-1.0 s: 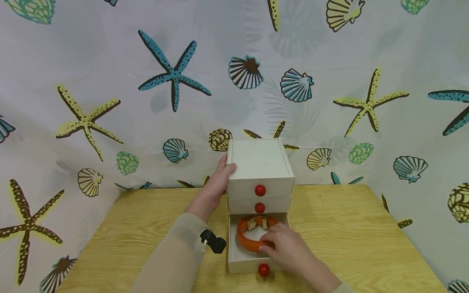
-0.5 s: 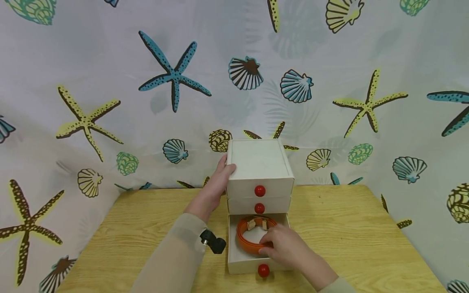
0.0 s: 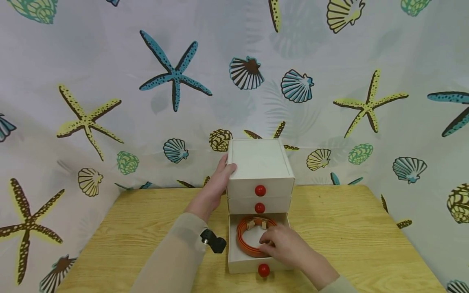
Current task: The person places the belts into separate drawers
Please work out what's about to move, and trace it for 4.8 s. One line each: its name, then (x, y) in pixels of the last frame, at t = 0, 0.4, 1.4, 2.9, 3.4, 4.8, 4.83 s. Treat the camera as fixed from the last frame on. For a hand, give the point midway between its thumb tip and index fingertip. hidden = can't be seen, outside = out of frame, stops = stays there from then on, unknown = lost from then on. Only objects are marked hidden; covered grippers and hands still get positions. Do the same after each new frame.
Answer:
right hand: (245, 237) (246, 233) (251, 250) (250, 265) (249, 265) (246, 255) (246, 254)

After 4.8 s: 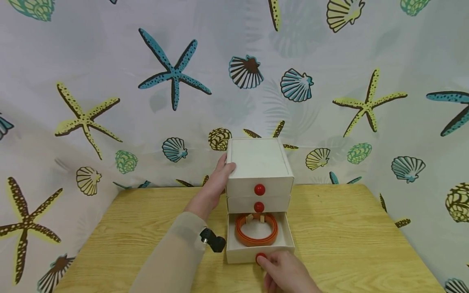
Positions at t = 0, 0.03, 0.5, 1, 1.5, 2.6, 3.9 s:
coiled orange belt: (256, 229) (256, 228) (256, 222) (256, 220) (256, 218) hidden hidden
white drawer with red knob: (259, 243) (259, 243) (258, 235) (258, 231) (257, 228) (257, 222) (257, 220)
right hand: (245, 254) (245, 253) (244, 243) (242, 237) (241, 232) (242, 222) (242, 219)

